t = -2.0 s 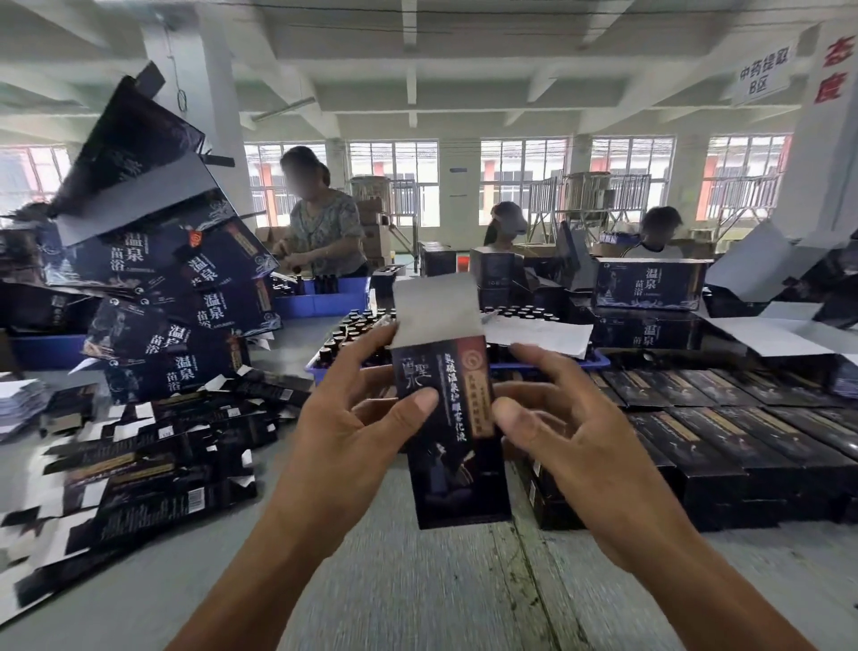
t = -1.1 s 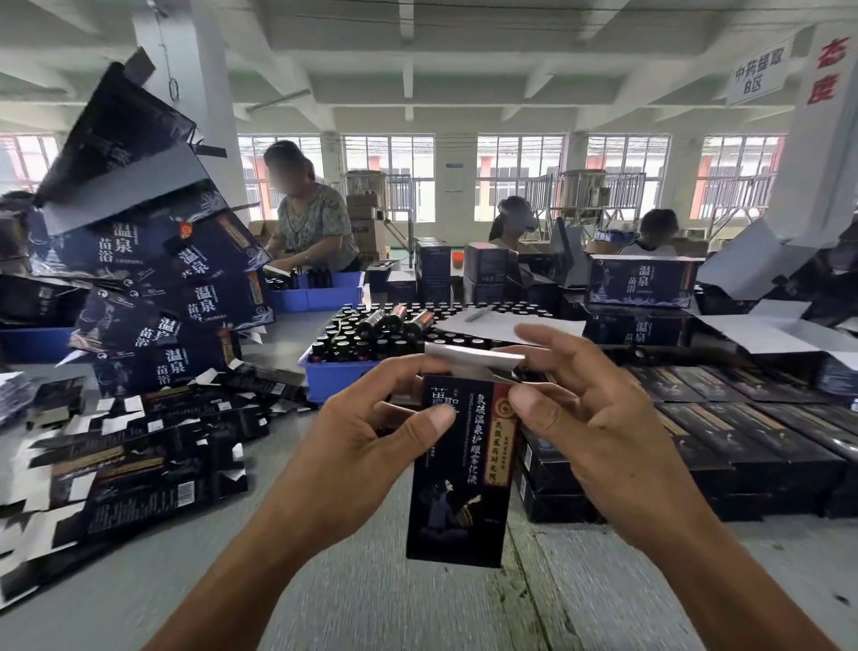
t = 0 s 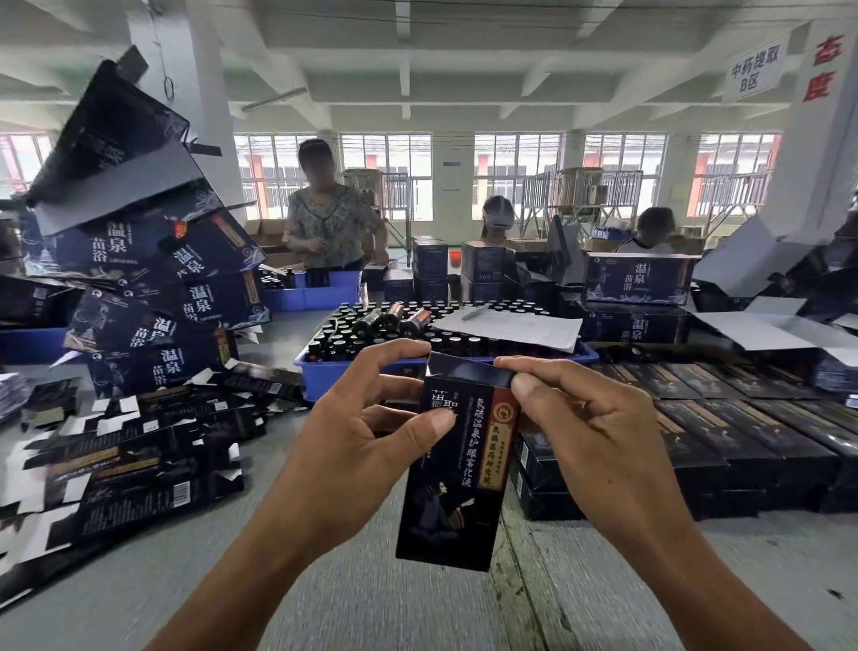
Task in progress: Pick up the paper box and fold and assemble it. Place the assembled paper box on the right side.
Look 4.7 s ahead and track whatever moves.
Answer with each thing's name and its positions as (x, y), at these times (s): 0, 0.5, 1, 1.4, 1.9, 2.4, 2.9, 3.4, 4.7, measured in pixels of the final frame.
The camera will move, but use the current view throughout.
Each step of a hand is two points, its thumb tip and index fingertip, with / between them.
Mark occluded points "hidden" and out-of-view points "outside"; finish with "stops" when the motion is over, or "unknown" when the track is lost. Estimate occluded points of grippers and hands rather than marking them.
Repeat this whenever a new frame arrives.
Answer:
black paper box: (456, 464) (467, 470) (455, 479) (464, 476) (391, 434) (449, 466) (486, 474) (492, 502) (492, 502)
black paper box: (127, 479) (127, 479) (127, 479) (127, 479) (127, 479) (127, 479) (127, 479) (127, 479) (113, 438)
left hand: (449, 426)/(437, 354) (453, 433)/(449, 341) (426, 386)/(449, 346) (429, 395)/(457, 376) (354, 360)/(367, 340) (374, 391)/(359, 356) (319, 375)/(318, 357) (81, 375)/(64, 370) (192, 357)/(196, 351)
right hand: (524, 383)/(498, 367) (521, 385)/(498, 369) (489, 397)/(477, 364) (499, 400)/(485, 384) (395, 506)/(411, 403) (428, 513)/(448, 470) (484, 514)/(491, 463) (442, 610)/(424, 578) (409, 623)/(396, 589)

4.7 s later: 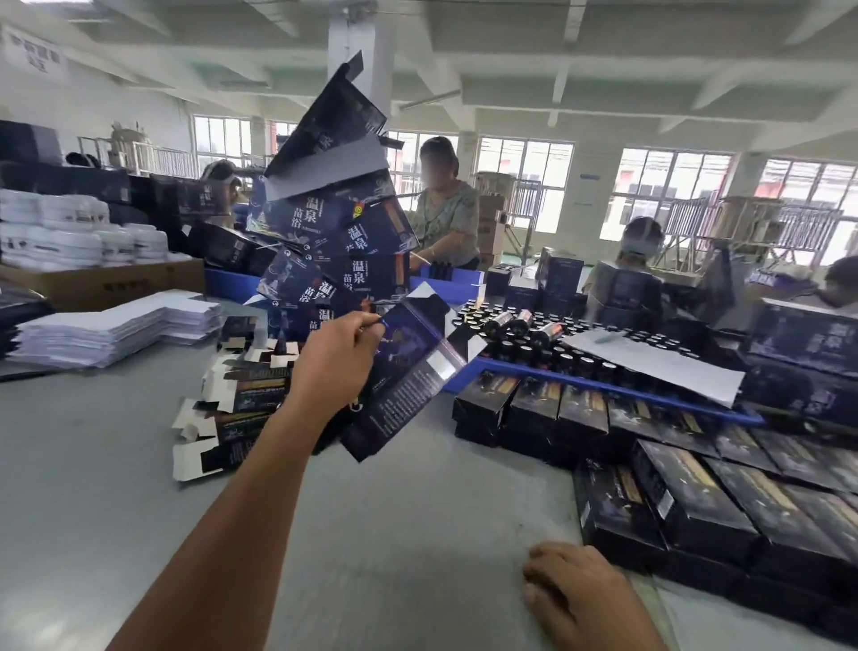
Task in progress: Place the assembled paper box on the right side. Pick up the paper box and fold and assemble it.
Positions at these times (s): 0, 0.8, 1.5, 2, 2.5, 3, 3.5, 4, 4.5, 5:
black paper box: (395, 373) (614, 463) (624, 452) (657, 463) (647, 461) (647, 463) (644, 453) (662, 442) (670, 456) (671, 462)
left hand: (375, 321)/(375, 317) (625, 539)/(631, 394) (601, 522)/(592, 368) (647, 529)/(655, 414) (609, 520)/(644, 440) (605, 520)/(649, 423) (611, 513)/(650, 437) (634, 503)/(644, 371) (683, 540)/(639, 396) (684, 542)/(644, 407)
right hand: (516, 624)/(511, 586) (641, 477)/(652, 440) (656, 450)/(651, 436) (660, 450)/(654, 432) (653, 453)/(696, 378) (660, 463)/(632, 428) (644, 468)/(646, 424) (650, 468)/(652, 416) (659, 452)/(656, 435) (653, 458)/(651, 437)

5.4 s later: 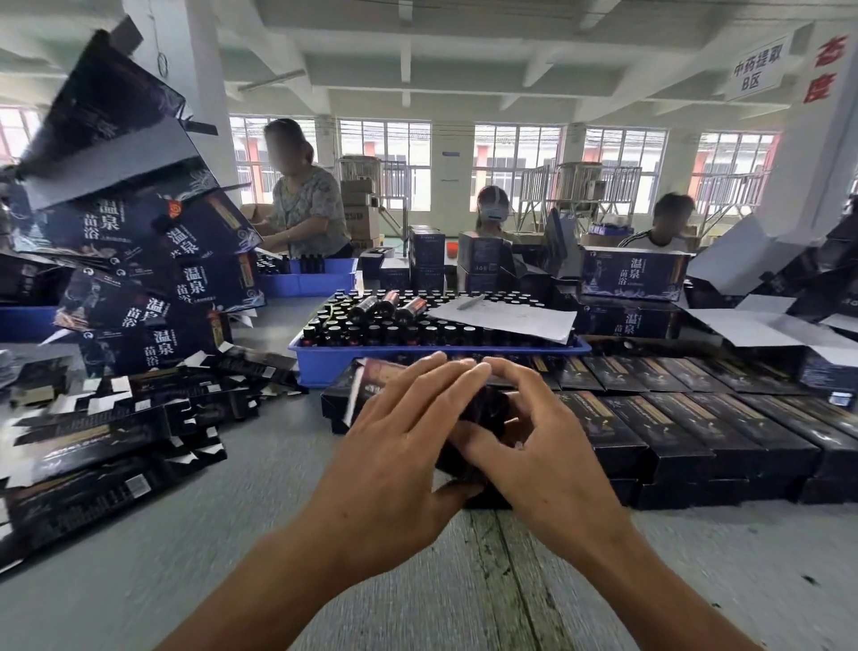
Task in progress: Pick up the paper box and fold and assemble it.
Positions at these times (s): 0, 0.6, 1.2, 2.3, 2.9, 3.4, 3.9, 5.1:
black paper box: (442, 416) (436, 399) (465, 461) (461, 454) (453, 469) (483, 476) (506, 480) (401, 434)
left hand: (488, 482)/(481, 363) (410, 374)/(388, 305) (449, 401)/(456, 356) (449, 401)/(437, 330) (417, 368)/(436, 332) (451, 402)/(463, 361) (443, 403)/(470, 358) (365, 367)/(377, 358)
right hand: (452, 429)/(472, 360) (449, 431)/(463, 377) (518, 378)/(490, 353) (520, 376)/(501, 358) (499, 391)/(479, 365) (510, 381)/(492, 366) (515, 374)/(494, 356) (379, 517)/(403, 435)

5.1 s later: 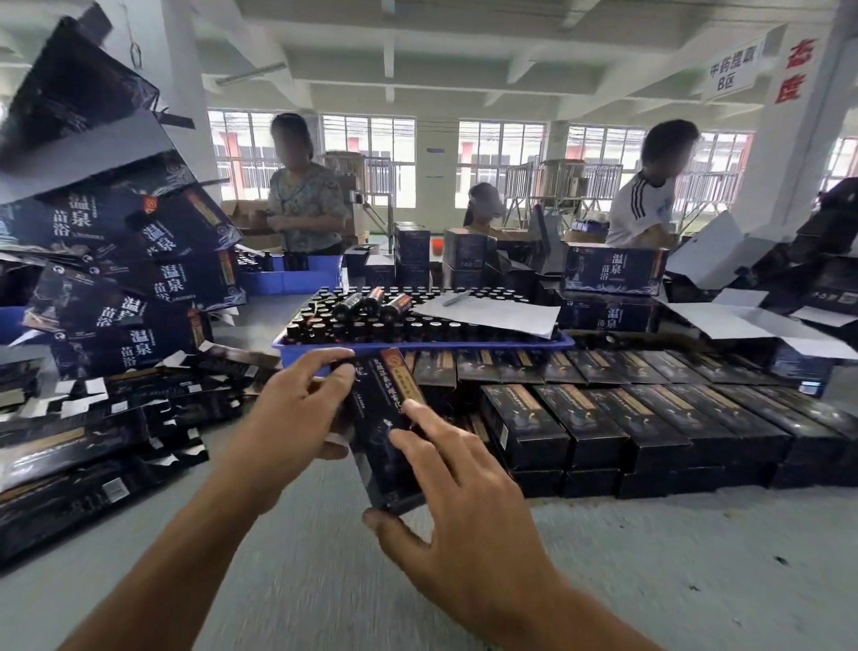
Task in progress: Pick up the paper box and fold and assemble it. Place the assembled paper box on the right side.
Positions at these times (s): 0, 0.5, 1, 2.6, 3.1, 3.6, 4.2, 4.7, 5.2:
black paper box: (386, 430) (473, 431) (465, 443) stops
black paper box: hidden hidden hidden hidden (87, 462) (67, 476) (268, 412) (417, 416) (415, 396)
left hand: (349, 363)/(361, 354) (318, 346)/(319, 336) unknown
right hand: (364, 513)/(388, 431) (447, 463)/(467, 406) unknown

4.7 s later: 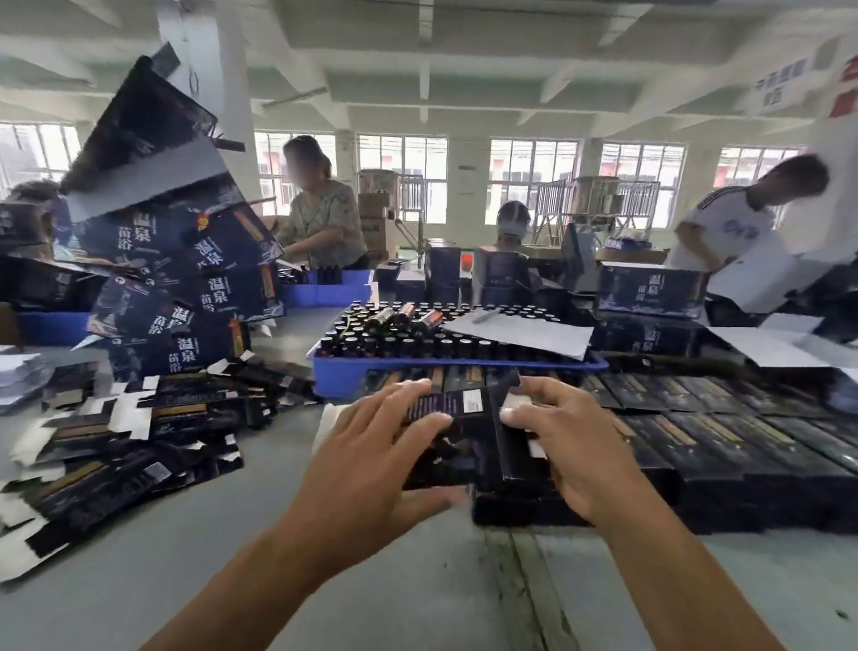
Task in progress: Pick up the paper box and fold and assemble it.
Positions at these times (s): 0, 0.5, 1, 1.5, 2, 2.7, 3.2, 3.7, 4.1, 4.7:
black paper box: (449, 436) (449, 416) (441, 418) (436, 421) (427, 414) (427, 395) (427, 398) (436, 403) (433, 403) (416, 371)
left hand: (466, 488)/(443, 410) (480, 478)/(435, 350) (464, 493)/(442, 368) (459, 479)/(454, 383) (449, 473)/(448, 375) (448, 446)/(454, 377) (458, 467)/(433, 328) (467, 467)/(442, 341) (472, 466)/(435, 335) (377, 356)/(364, 322)
right hand: (497, 413)/(493, 390) (503, 364)/(490, 356) (481, 397)/(467, 380) (485, 395)/(478, 331) (489, 401)/(454, 385) (463, 400)/(477, 337) (464, 387)/(465, 368) (465, 390)/(464, 379) (453, 392)/(457, 356) (444, 445)/(454, 400)

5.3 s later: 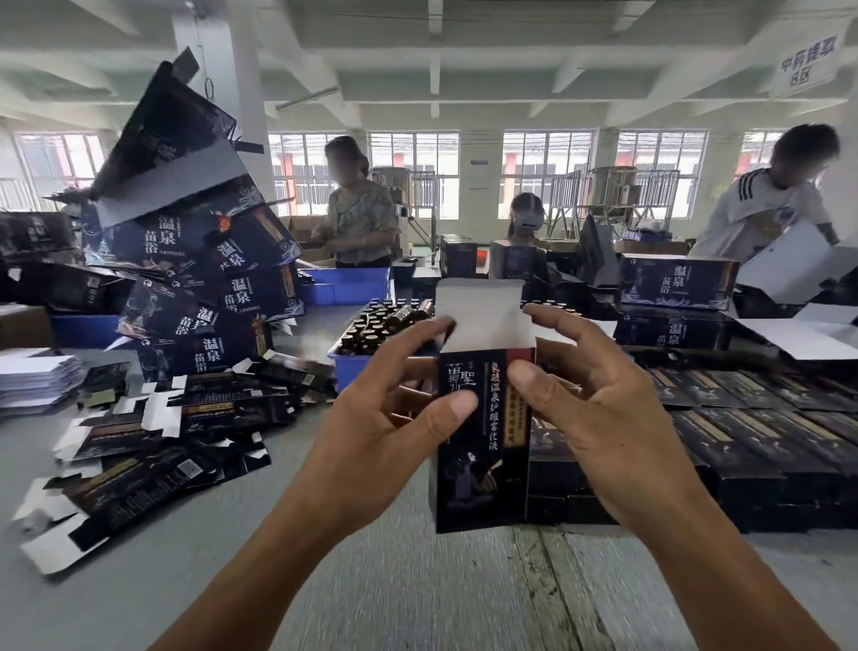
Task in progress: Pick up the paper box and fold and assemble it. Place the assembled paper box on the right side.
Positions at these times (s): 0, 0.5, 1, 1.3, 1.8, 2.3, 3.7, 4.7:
black paper box: (483, 432) (482, 451) (483, 451) (481, 449) (488, 458) (491, 458) (415, 446) (472, 467)
left hand: (477, 400)/(452, 313) (454, 403)/(460, 357) (459, 412)/(466, 361) (460, 419)/(445, 365) (458, 384)/(448, 330) (445, 382)/(471, 348) (398, 396)/(388, 374) (373, 393)/(371, 364)
right hand: (520, 368)/(530, 302) (521, 390)/(514, 330) (523, 358)/(513, 345) (524, 365)/(511, 344) (522, 369)/(508, 354) (514, 381)/(505, 341) (389, 524)/(398, 443) (447, 519)/(453, 460)

